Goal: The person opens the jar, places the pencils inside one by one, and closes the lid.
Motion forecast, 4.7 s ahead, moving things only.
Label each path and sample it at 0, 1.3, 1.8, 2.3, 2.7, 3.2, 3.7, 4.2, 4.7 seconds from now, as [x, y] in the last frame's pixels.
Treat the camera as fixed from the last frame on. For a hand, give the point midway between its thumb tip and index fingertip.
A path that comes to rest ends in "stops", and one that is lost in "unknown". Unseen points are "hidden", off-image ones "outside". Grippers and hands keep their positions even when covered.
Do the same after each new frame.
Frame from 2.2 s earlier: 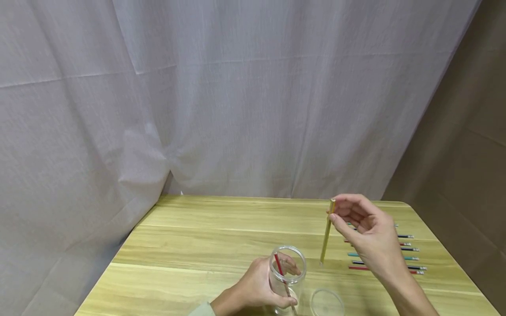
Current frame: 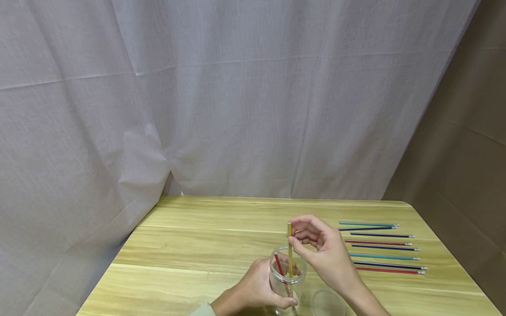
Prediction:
yellow pencil: [290, 255] [283, 274] stops
right hand: [296, 231] [298, 231] [317, 225] [350, 226] [361, 242] [363, 256] [363, 264] stops

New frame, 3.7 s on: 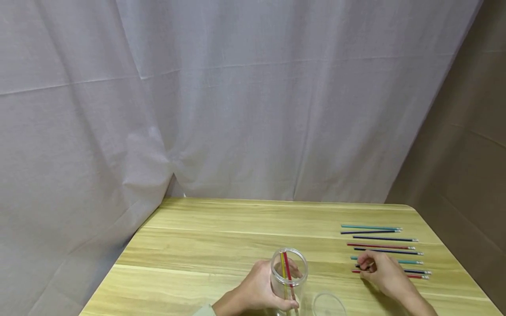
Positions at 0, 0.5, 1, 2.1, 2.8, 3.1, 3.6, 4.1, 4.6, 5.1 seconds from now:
red pencil: [390, 275] [393, 275] [390, 275] [366, 270] [350, 263] [344, 259] [331, 253] [325, 246] [323, 240] [322, 234]
right hand: [365, 267] [367, 268] [364, 269] [349, 254] [338, 242] [336, 238] [334, 233] [335, 228] [338, 218] [341, 212]

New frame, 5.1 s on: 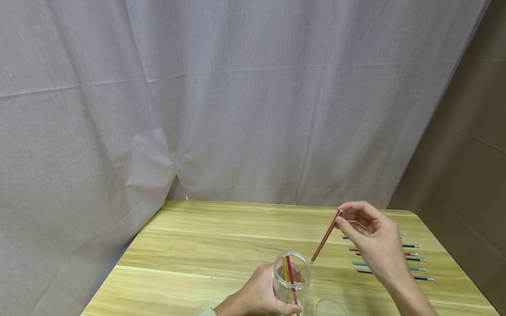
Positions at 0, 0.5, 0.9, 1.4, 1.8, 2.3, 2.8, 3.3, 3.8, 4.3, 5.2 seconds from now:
red pencil: [326, 237] [329, 231] [330, 227] [327, 232] [316, 245] [305, 256] [300, 265] [295, 279] stops
right hand: [345, 215] [352, 208] [358, 201] [355, 203] [339, 213] [323, 226] [313, 236] [309, 238] [315, 234] [331, 230] [364, 248]

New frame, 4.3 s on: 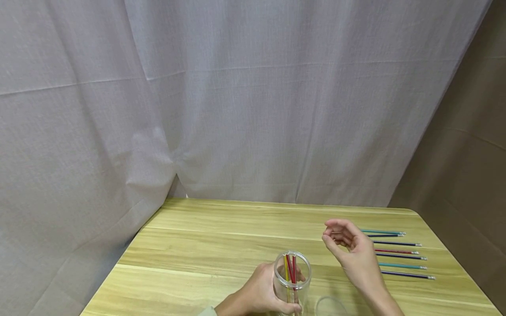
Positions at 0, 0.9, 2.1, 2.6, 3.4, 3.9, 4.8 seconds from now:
dark blue pencil: [396, 274] [396, 274] [396, 274] [396, 274] [380, 272] [364, 266] [341, 254]
right hand: [331, 229] [364, 247] [371, 264] [369, 266] [355, 259] [347, 245] [343, 230]

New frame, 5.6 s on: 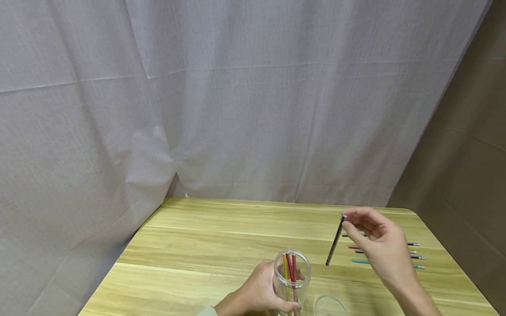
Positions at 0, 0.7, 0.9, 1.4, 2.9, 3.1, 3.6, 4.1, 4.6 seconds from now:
dark blue pencil: [335, 241] [338, 232] [339, 231] [341, 230] [311, 254] [309, 256] [302, 262] [299, 286] [299, 286]
right hand: [349, 219] [363, 208] [365, 206] [372, 204] [326, 223] [322, 228] [317, 236] [317, 239] [322, 237]

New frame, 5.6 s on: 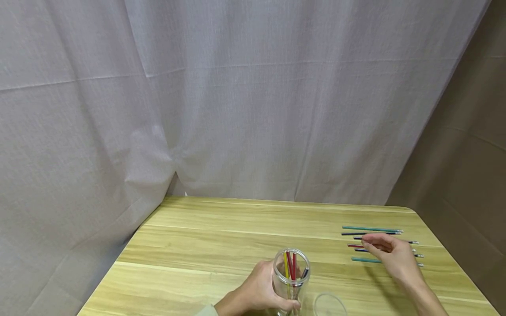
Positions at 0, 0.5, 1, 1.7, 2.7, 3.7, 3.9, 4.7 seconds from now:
teal pencil: [387, 262] [387, 262] [387, 262] [389, 264] [374, 265] [344, 257] [343, 254] [342, 249]
right hand: [369, 240] [367, 253] [366, 256] [362, 258] [349, 248] [339, 233] [340, 232] [354, 227]

